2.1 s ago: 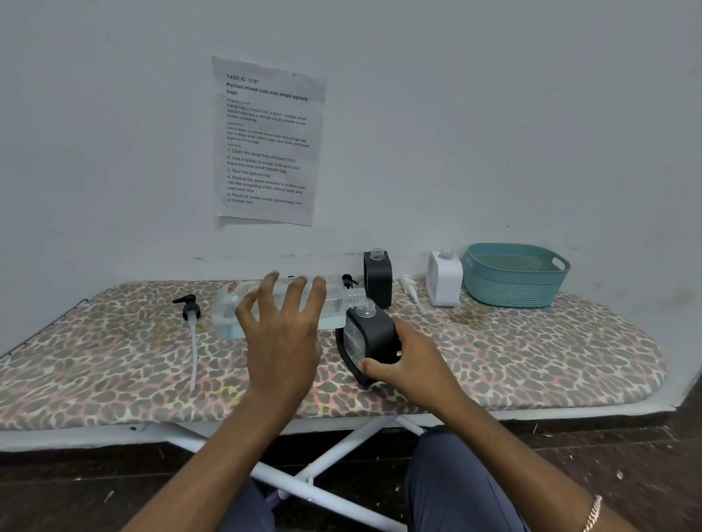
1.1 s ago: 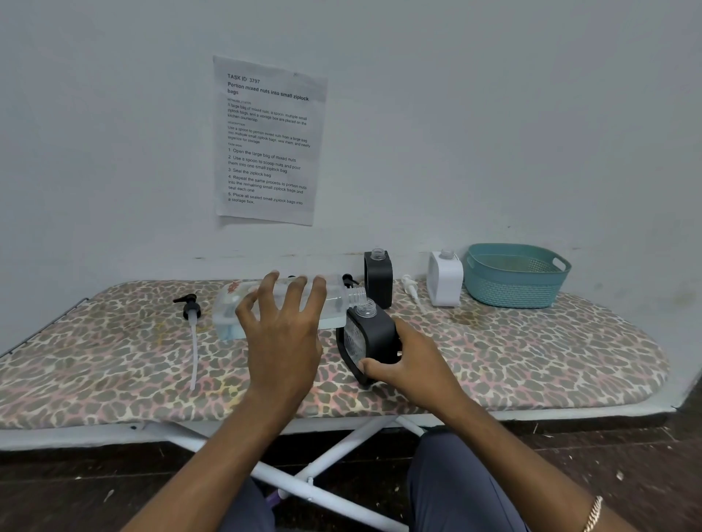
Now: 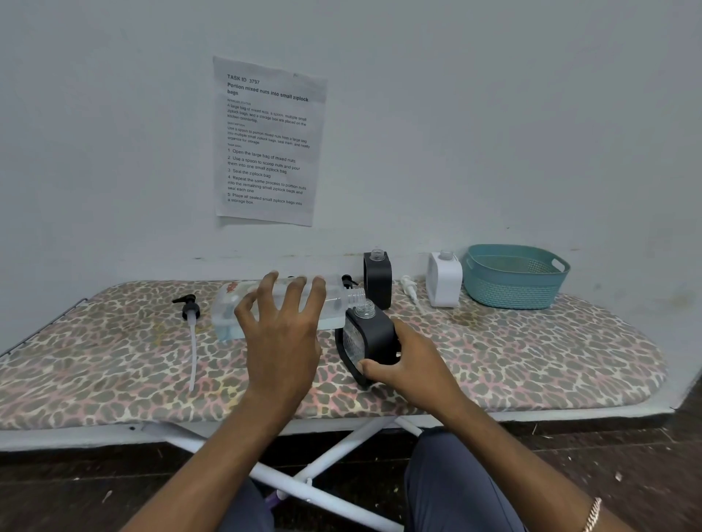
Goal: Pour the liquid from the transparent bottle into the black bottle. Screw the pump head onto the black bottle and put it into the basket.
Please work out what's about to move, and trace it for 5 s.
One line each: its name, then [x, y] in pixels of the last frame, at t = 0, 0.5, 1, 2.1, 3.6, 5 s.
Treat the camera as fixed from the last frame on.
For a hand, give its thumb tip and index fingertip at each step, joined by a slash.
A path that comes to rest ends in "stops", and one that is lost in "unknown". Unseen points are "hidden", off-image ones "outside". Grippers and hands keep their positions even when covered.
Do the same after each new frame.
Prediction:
transparent plastic bottle: [285, 306] [285, 306] [285, 305] [285, 306] [264, 302] [254, 306]
left hand: [287, 338]/[307, 287] [286, 339]/[307, 288] [288, 338]/[306, 288] [288, 337]/[307, 287] [281, 296]/[245, 280] [380, 355]/[348, 324]

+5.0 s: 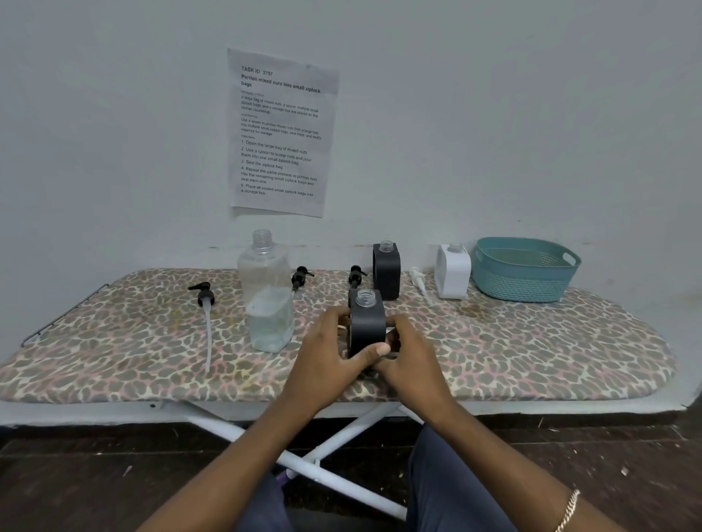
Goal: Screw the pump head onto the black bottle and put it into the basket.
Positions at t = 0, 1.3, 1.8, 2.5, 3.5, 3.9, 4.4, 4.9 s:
black square dispenser bottle: [367, 327] [346, 322] stops
black pump head: [299, 279] [299, 279] [299, 279] [323, 196] [346, 264] [346, 279] stops
left hand: [387, 343]/[357, 313] [348, 341]/[335, 318] [346, 342]/[336, 322] [351, 334]/[336, 310] [355, 335]/[337, 312] stops
right hand: [368, 355]/[374, 331] [306, 251]/[312, 251] [295, 281]/[303, 283] [328, 189]/[332, 199] [349, 263]/[347, 260] [349, 284]/[346, 278] [338, 295]/[357, 290] [356, 294]/[346, 274]

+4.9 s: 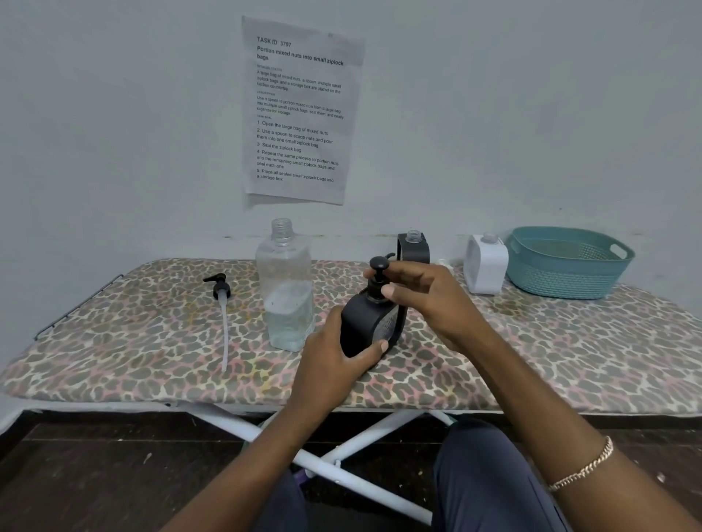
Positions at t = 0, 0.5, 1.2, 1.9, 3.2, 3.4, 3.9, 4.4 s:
black square dispenser bottle: [373, 324] [372, 324] [372, 323] [371, 323] [371, 323] [374, 322] [433, 286] [583, 183]
black pump head: [378, 280] [378, 280] [378, 279] [377, 279] [377, 277] [379, 278] [441, 229] [612, 114]
left hand: [385, 338]/[365, 308] [386, 338]/[366, 307] [385, 338]/[365, 308] [383, 339]/[363, 310] [380, 339]/[361, 310] [380, 338]/[364, 310] [416, 293]/[406, 257] [557, 183]/[553, 149]
right hand: [384, 290]/[374, 268] [379, 292]/[371, 265] [380, 291]/[369, 269] [375, 296]/[372, 277] [373, 292]/[368, 272] [377, 313]/[364, 271] [453, 273]/[442, 260] [603, 174]/[603, 164]

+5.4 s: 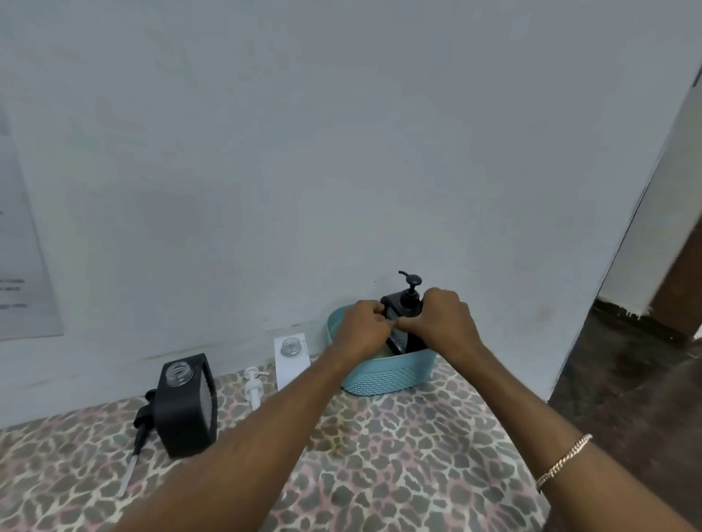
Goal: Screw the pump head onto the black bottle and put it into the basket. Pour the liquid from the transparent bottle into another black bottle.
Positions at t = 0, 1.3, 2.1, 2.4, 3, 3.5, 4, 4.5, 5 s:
black pump head: [410, 291] [412, 304] stops
black square dispenser bottle: [185, 406] [185, 406] [185, 406] [185, 406] [170, 413] [178, 410] [155, 474] outside outside
left hand: [380, 326]/[384, 330] [389, 329]/[389, 313] [178, 462]/[170, 400] outside/[17, 497] outside outside outside outside outside
right hand: [400, 324]/[427, 320] [404, 316]/[422, 315] [233, 417]/[271, 370] [150, 454]/[201, 400] [133, 438]/[215, 372] [155, 428]/[184, 410] [141, 497]/[170, 462] outside outside

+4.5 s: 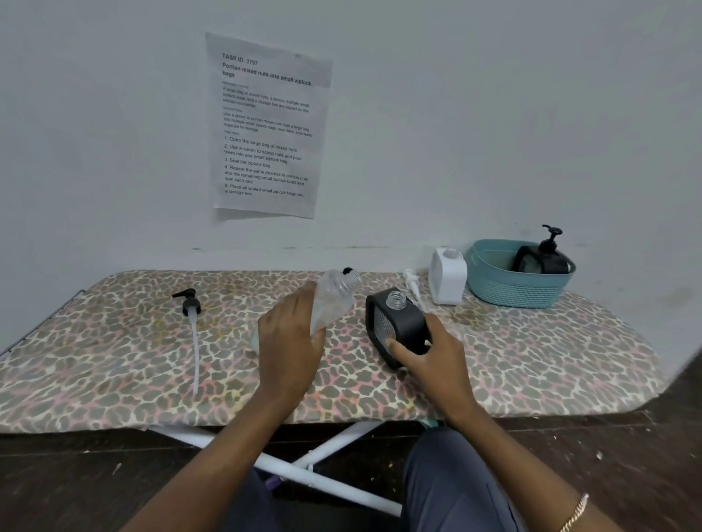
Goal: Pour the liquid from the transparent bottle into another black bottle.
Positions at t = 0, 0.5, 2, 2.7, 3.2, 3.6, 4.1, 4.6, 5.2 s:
transparent plastic bottle: [310, 310] [319, 312] [318, 301] [318, 298] stops
left hand: [317, 331]/[310, 286] [326, 338]/[332, 289] [313, 326]/[338, 283] [311, 319]/[340, 278] stops

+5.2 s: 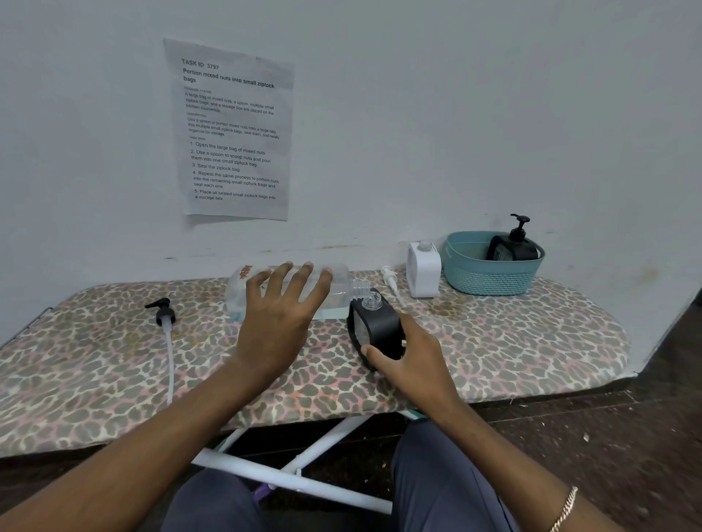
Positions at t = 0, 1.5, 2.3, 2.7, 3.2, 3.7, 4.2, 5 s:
right hand: [366, 344]/[379, 314] [368, 346]/[379, 325] [370, 348]/[381, 330] stops

